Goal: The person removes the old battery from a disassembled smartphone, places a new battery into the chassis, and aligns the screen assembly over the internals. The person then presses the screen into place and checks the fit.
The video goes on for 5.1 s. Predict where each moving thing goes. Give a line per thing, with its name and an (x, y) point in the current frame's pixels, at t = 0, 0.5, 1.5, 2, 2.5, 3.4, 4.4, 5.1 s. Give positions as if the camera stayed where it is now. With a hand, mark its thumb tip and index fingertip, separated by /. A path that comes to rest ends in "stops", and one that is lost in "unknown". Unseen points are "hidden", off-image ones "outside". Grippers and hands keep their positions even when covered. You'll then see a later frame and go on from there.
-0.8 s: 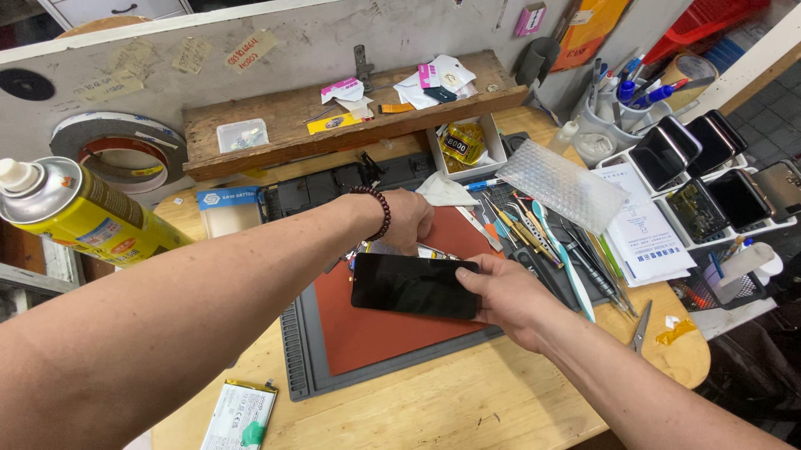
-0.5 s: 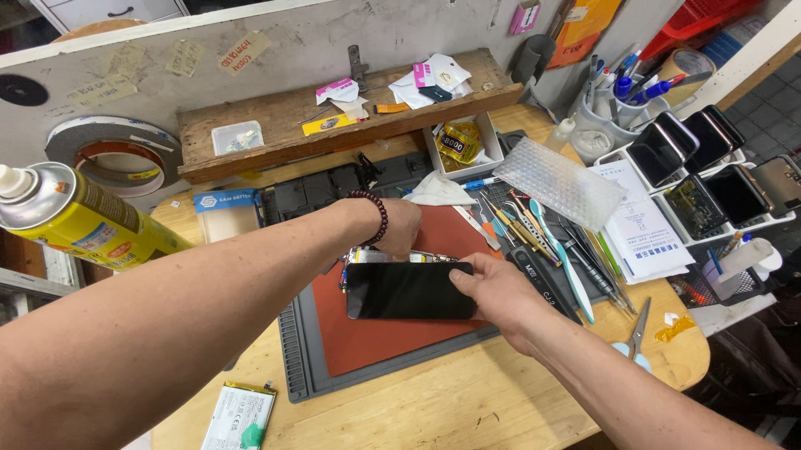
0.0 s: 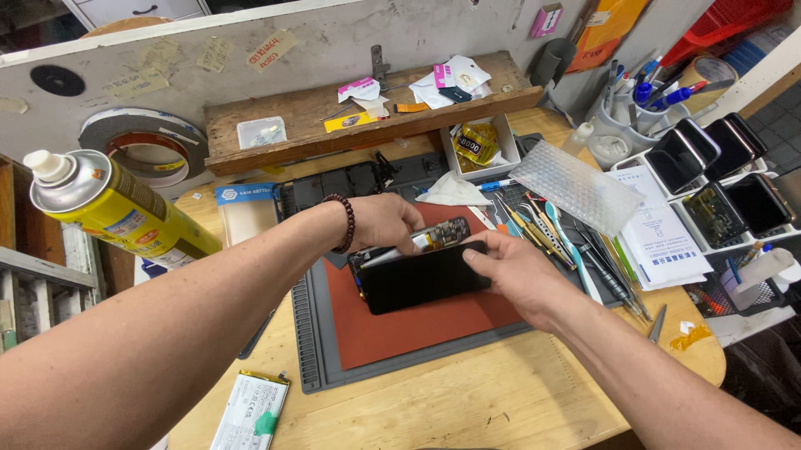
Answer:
left hand: (413, 257)/(420, 251) (411, 242)/(416, 226) (405, 228)/(430, 223) (406, 228)/(423, 225) stops
right hand: (465, 254)/(456, 252) (457, 230)/(450, 227) (434, 220)/(439, 221) (433, 220)/(438, 221) (433, 217)/(436, 221) stops

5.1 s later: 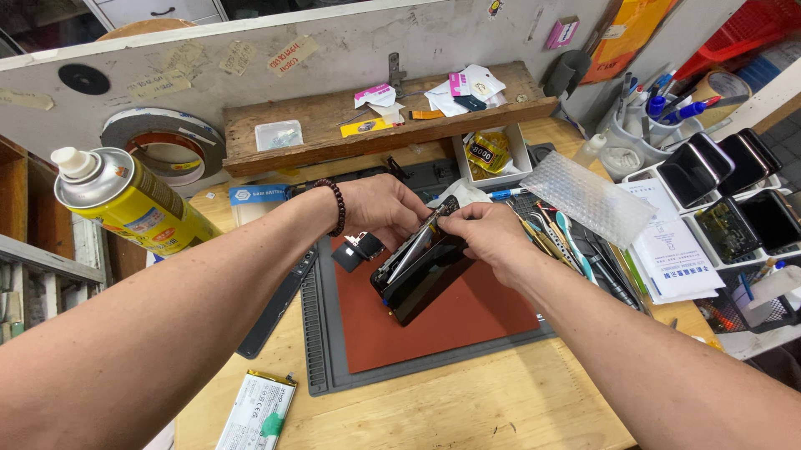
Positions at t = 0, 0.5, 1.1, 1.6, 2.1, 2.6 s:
smartphone screen assembly: (429, 279) (429, 276) (443, 277) (444, 266) (440, 262) (425, 262)
open smartphone chassis with battery: (413, 249) (410, 248) (429, 249) (427, 262) (424, 275) (421, 290)
left hand: (415, 230)/(433, 228) (417, 227)/(432, 224) (434, 243)/(444, 240) (430, 307)/(439, 222) (417, 295)/(428, 237) (368, 227)/(346, 193)
right hand: (440, 220)/(448, 228) (444, 214)/(446, 225) (472, 224)/(479, 235) (484, 225)/(484, 240) (451, 302)/(455, 211) (449, 299)/(444, 235)

